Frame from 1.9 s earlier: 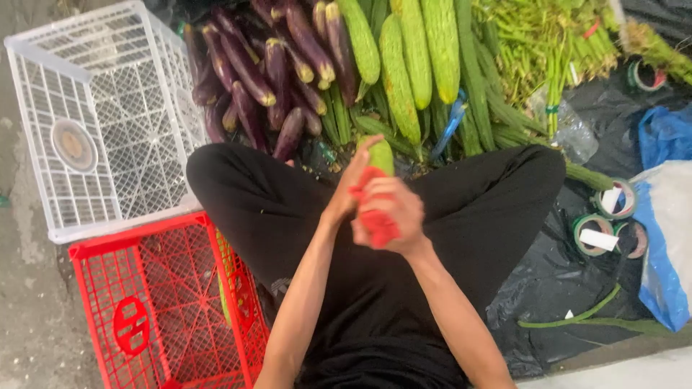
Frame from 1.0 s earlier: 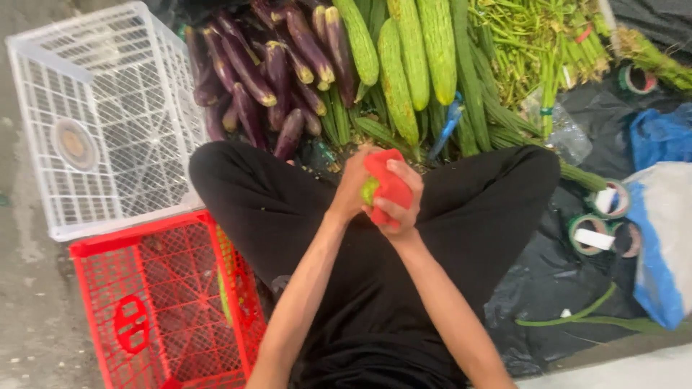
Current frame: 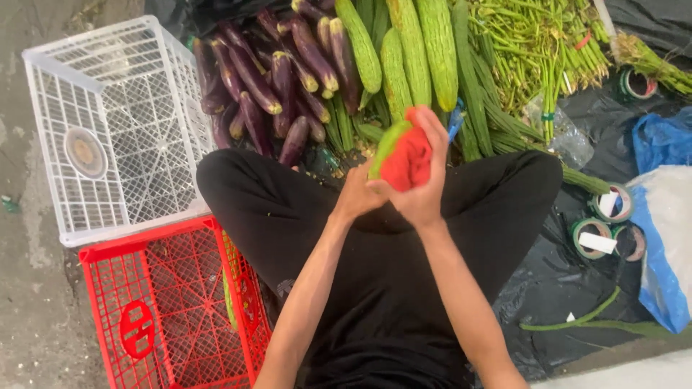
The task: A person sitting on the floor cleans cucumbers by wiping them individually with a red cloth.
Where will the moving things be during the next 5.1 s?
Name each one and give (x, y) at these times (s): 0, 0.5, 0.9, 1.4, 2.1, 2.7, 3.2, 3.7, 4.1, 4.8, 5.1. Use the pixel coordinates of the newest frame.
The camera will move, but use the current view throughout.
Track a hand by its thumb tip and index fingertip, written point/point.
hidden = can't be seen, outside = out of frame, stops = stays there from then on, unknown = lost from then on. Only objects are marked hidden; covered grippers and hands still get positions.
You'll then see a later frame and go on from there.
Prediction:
light green ridged cucumber: (386, 149) (367, 166) (376, 164) (384, 168) (379, 171) (363, 158) (369, 161) (369, 154) (371, 163) (338, 156) (368, 154)
red cloth: (409, 158) (374, 142) (401, 148) (413, 141) (408, 157) (381, 179) (386, 183) (383, 182) (400, 162) (357, 189) (385, 171)
left hand: (389, 174)/(388, 171) (391, 187)/(381, 168) (391, 192)/(383, 174) (395, 196)/(385, 176) (389, 196)/(381, 183) (382, 189)/(373, 172) (379, 188)/(371, 162) (383, 189)/(365, 149) (381, 189)/(362, 142) (370, 177)/(361, 159) (387, 187)/(375, 161)
right hand: (356, 182)/(420, 112) (343, 137)/(369, 133) (394, 119)/(410, 126) (386, 158)/(412, 111) (377, 170)/(397, 132) (361, 183)/(385, 153) (363, 185)/(391, 155) (360, 192)/(386, 156) (366, 183)/(440, 119) (346, 187)/(349, 159) (375, 178)/(401, 131)

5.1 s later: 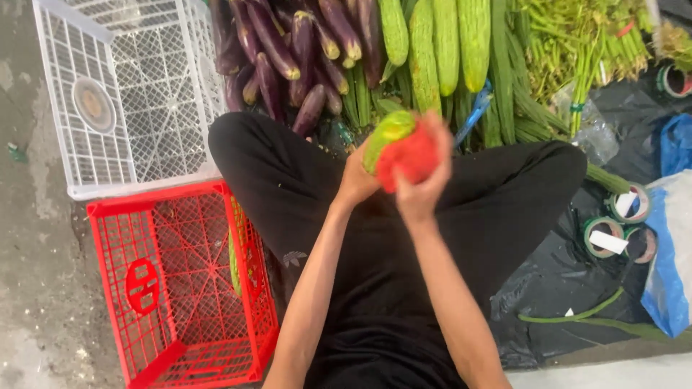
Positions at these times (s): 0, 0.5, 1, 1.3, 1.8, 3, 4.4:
light green ridged cucumber: (387, 137) (379, 166) (372, 175) (381, 163) (408, 190) (373, 134) (366, 136)
red cloth: (409, 158) (386, 135) (428, 147) (386, 144) (410, 179) (424, 150) (362, 154)
left hand: (403, 173)/(393, 145) (396, 184)/(387, 164) (393, 185)/(384, 164) (390, 184)/(385, 168) (396, 196)/(393, 169) (372, 158)/(373, 124) (320, 155)/(359, 137)
right hand: (396, 164)/(431, 116) (376, 133)/(397, 139) (377, 131)/(381, 135) (383, 133)/(396, 127) (368, 155)/(374, 152) (463, 131)/(430, 117) (347, 188)/(350, 152)

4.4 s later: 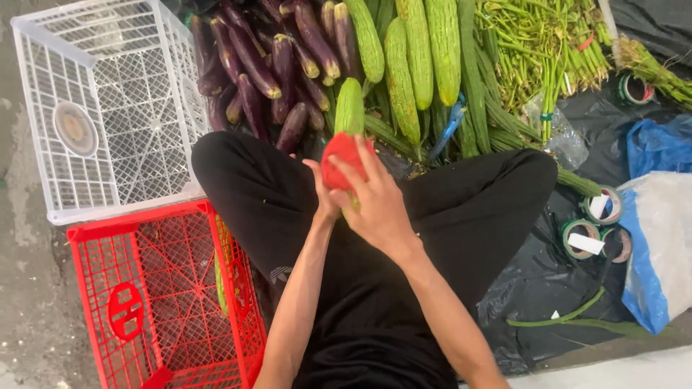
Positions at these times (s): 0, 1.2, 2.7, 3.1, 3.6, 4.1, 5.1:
light green ridged cucumber: (349, 146) (360, 192) (368, 195) (366, 194) (356, 210) (354, 216) (358, 209)
red cloth: (344, 161) (360, 137) (385, 182) (380, 182) (361, 137) (354, 152) (357, 117)
left hand: (305, 165)/(343, 147) (331, 158)/(352, 143) (377, 169)/(364, 141) (362, 158)/(364, 143) (352, 170)/(361, 152) (339, 160)/(363, 162) (353, 173)/(370, 158)
right hand: (331, 194)/(332, 160) (353, 138)/(356, 115) (375, 188)/(385, 164) (368, 192)/(381, 163) (350, 136)/(357, 107) (342, 160)/(344, 139) (338, 113)/(354, 120)

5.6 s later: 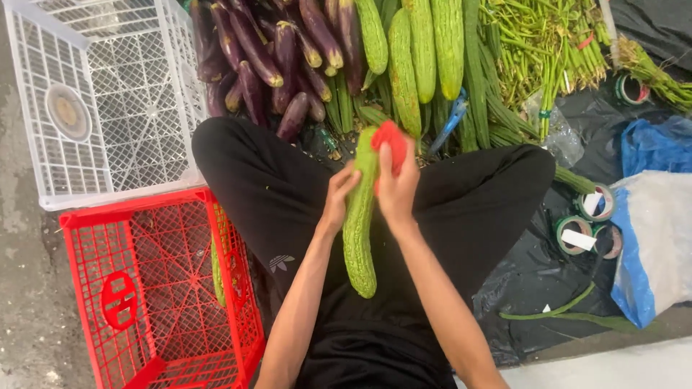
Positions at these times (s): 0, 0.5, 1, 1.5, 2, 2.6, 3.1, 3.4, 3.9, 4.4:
red cloth: (390, 147) (365, 196) (357, 141) (348, 180) (360, 153) (360, 134) stops
left hand: (361, 170)/(370, 163) (355, 170)/(365, 163) (343, 165)/(361, 160) (337, 165)/(355, 166) (348, 162)/(350, 141) (349, 166)/(351, 145) (348, 166)/(350, 144) stops
right hand: (385, 142)/(380, 140) (344, 200)/(350, 167) (354, 131)/(356, 111) (338, 196)/(343, 164) (365, 152)/(360, 127) (343, 134)/(356, 114) (345, 140)/(370, 121) stops

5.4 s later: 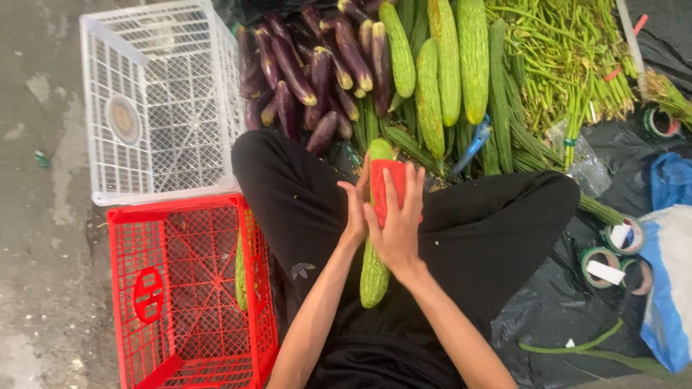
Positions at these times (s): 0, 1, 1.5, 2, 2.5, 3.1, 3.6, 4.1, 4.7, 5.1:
red cloth: (389, 188) (381, 208) (374, 160) (382, 164) (390, 172) (394, 209) (398, 208) (397, 209) (377, 146) (383, 159)
left hand: (335, 183)/(372, 150) (334, 182)/(362, 154) (346, 177)/(368, 156) (347, 179)/(369, 154) (343, 180)/(368, 153) (351, 178)/(362, 156) (378, 177)/(364, 153) (352, 175)/(363, 155) stops
right hand: (364, 204)/(384, 170) (371, 222)/(372, 190) (364, 163)/(370, 136) (372, 164)/(378, 139) (381, 173)/(386, 149) (384, 216)/(394, 183) (390, 211)/(400, 178) (391, 213)/(398, 182) (364, 148)/(368, 124) (370, 159)/(387, 136)

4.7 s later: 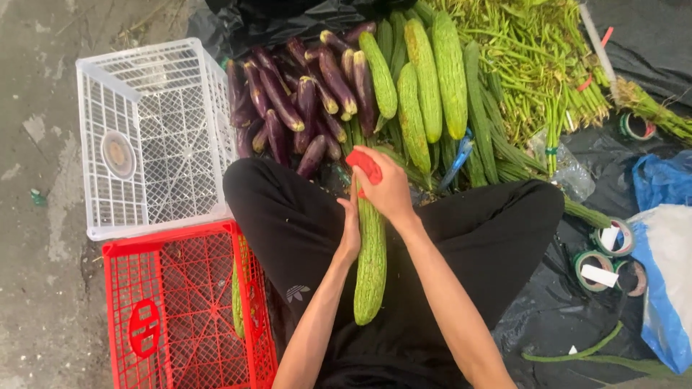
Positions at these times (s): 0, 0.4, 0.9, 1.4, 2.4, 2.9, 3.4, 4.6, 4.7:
light green ridged cucumber: (371, 240) (372, 244) (371, 244) (371, 245) (366, 253) (366, 253) (363, 253) stops
red cloth: (364, 166) (371, 178) (374, 180) (377, 224) (371, 175) (381, 216) (358, 181) (364, 197) (363, 200)
left hand: (340, 192)/(356, 169) (342, 195)/(358, 174) (348, 195)/(357, 173) (348, 196)/(357, 176) (328, 206)/(358, 183) (358, 194)/(374, 190) (339, 194)/(359, 200) (336, 196)/(357, 188) (336, 195)/(357, 188)
right hand: (353, 169)/(355, 145) (358, 179)/(373, 156) (368, 179)/(377, 160) (364, 237)/(371, 205) (370, 178)/(371, 161) (369, 220)/(369, 195) (349, 184)/(349, 168) (335, 203)/(357, 182) (337, 204)/(359, 182)

